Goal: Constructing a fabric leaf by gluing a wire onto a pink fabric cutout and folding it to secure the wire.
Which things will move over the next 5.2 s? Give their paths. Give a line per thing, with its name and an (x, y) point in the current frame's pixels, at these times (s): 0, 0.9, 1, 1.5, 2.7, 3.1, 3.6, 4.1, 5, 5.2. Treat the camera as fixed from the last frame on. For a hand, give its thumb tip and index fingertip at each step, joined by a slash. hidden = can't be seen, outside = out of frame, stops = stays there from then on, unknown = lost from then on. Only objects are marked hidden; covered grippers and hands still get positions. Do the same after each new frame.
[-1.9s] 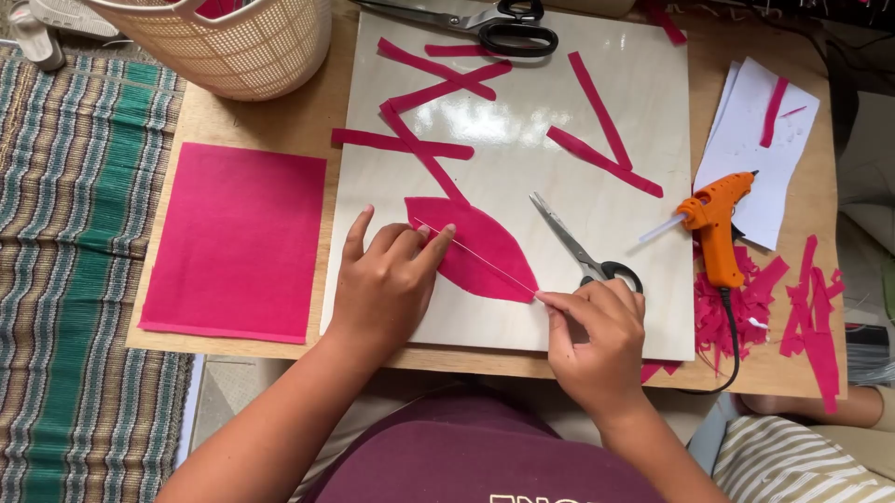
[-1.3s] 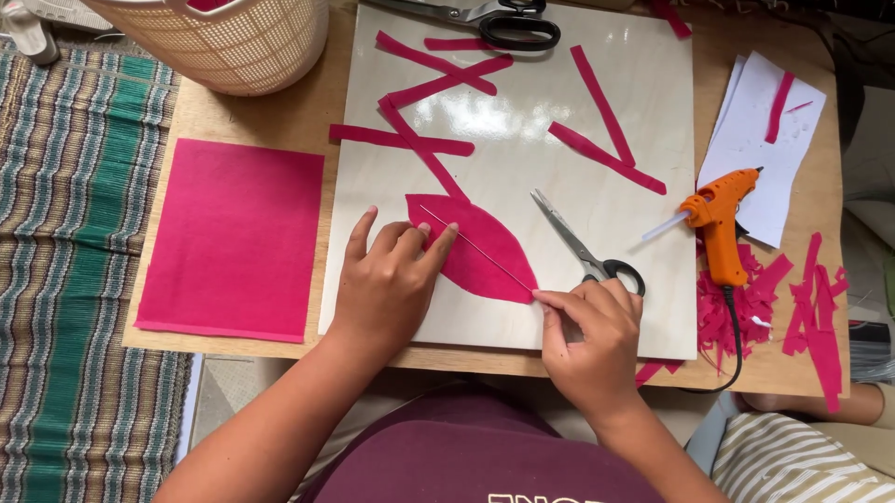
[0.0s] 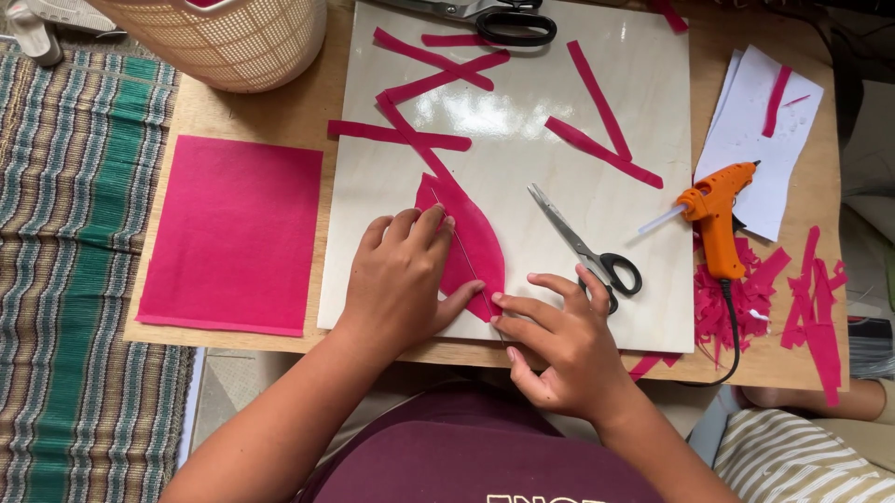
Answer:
pink fabric leaf cutout: (466, 247) (465, 253) (463, 255) (485, 255) (492, 251) stops
thin metal wire: (468, 263) (467, 275) (467, 276) (486, 271) stops
orange hot glue gun: (715, 205) (715, 205) (715, 205) (715, 205) (799, 181) (848, 180) (555, 197) (534, 199) (536, 207) (535, 209)
pink fabric strip: (420, 145) (419, 148) (415, 145) (497, 96) stops
pink fabric strip: (399, 136) (394, 136) (395, 135) (460, 79) stops
left hand: (479, 282)/(445, 225) (470, 298)/(450, 230) (469, 298)/(449, 229) (495, 302)/(475, 228) (494, 298)/(479, 225) stops
right hand: (512, 345)/(497, 330) (479, 203)/(445, 169) (469, 194)/(429, 163) (537, 114)/(513, 58) (775, 226)/(807, 201) (803, 212)/(832, 190) (568, 207)/(569, 258) (550, 210)/(560, 251) (547, 224)/(558, 249) (547, 227)/(556, 253)

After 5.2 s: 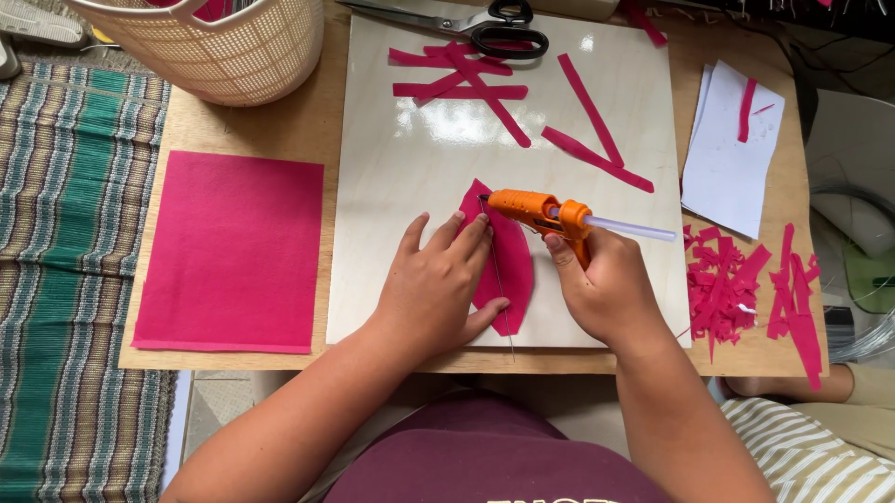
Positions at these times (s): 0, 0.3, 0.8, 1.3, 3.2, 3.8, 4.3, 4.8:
orange hot glue gun: (544, 215) (549, 214) (556, 221) (731, 192) (716, 208) stops
pink fabric strip: (597, 161) (597, 161) (597, 161) (597, 161) hidden (496, 262) stops
right hand: (555, 233)/(561, 257) (558, 231)/(563, 256) (554, 242)/(570, 242) (730, 237)/(770, 202) (791, 300)/(811, 303) (495, 204)/(489, 197) (490, 202)/(483, 192) (487, 198)/(485, 190)

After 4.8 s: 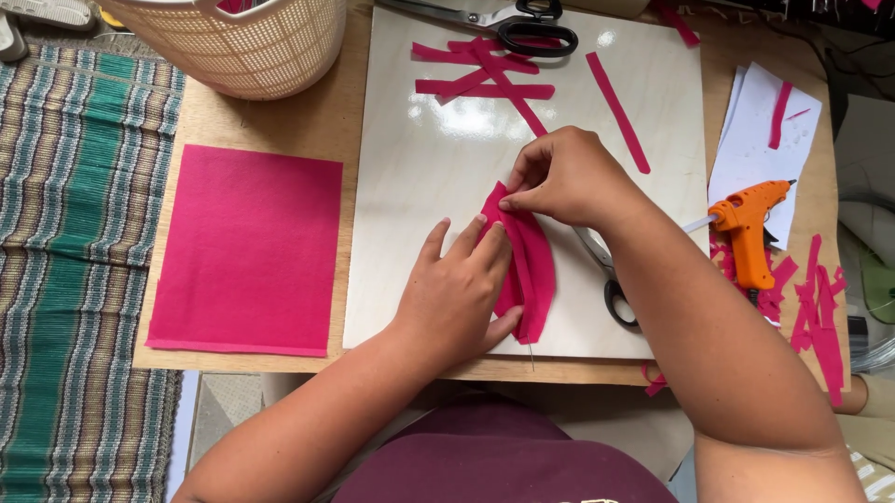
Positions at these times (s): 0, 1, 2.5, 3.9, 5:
right hand: (512, 204)/(510, 195) (507, 198)/(511, 196) (530, 304)/(530, 265) (542, 322)/(538, 302) (540, 325)/(529, 313)

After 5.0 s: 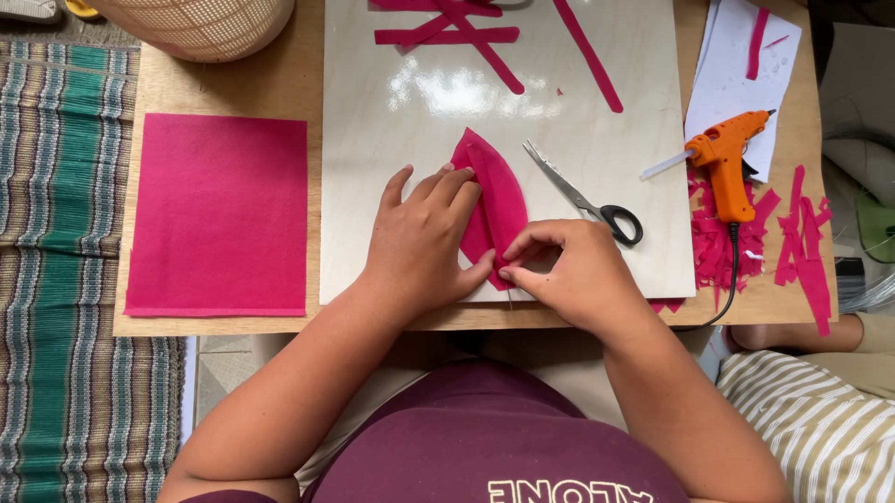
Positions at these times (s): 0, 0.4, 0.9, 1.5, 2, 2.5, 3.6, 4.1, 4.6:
pink fabric strip: (491, 214) (488, 215) (487, 219) (488, 217) (489, 219) (488, 186) (498, 106) (451, 90) (451, 90)
left hand: (489, 252)/(473, 193) (484, 241)/(478, 174) (488, 239)/(476, 171) (494, 243)/(477, 172) (499, 256)/(483, 171) (479, 208)/(487, 171) (479, 204)/(486, 187) (474, 199)/(471, 152) (485, 249)/(475, 157)
right hand: (513, 271)/(502, 259) (513, 276)/(502, 258) (514, 278)/(503, 260) (511, 282)/(503, 267) (518, 295)/(512, 267) (518, 274)/(523, 257) (492, 266)/(490, 237) (489, 272)/(488, 235) (491, 275)/(490, 233)

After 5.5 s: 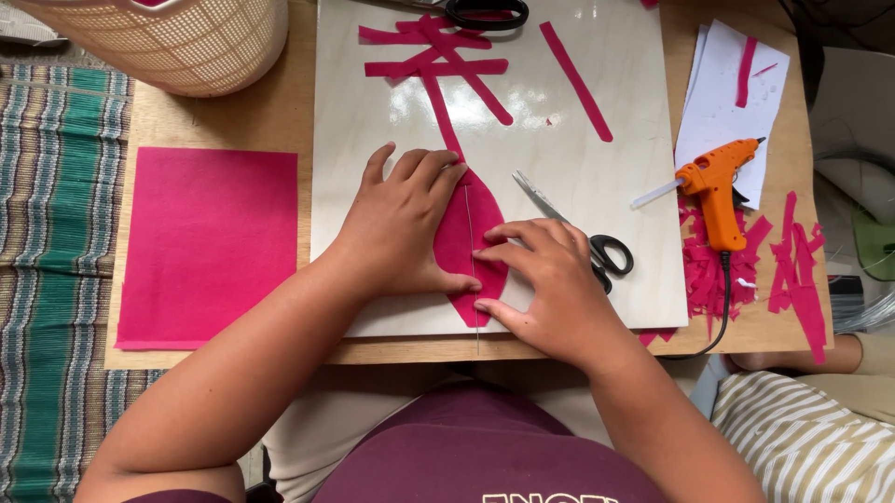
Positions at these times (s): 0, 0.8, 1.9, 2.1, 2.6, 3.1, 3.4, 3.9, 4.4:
orange hot glue gun: (716, 179) (716, 176) (820, 142) (732, 167) (537, 210) (529, 207) (527, 209) (535, 205) (533, 206)
right hand: (478, 307)/(480, 261) (704, 199)/(736, 187) (782, 179)/(789, 171) (723, 201)/(701, 238) (546, 221)/(550, 257) (540, 222)/(546, 255) (536, 223)/(544, 254) (543, 220)/(552, 251) (541, 219)/(553, 256)

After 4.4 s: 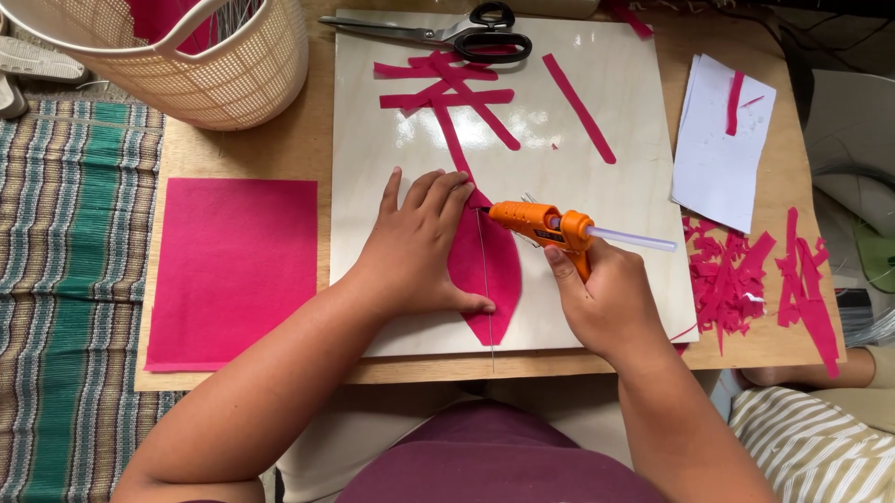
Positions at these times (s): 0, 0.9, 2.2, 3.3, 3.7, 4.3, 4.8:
orange hot glue gun: (545, 228) (543, 234) (545, 241) (545, 248) stops
right hand: (554, 240)/(566, 276) (553, 246)/(568, 285) (553, 253)/(574, 295) (556, 263)/(581, 308) stops

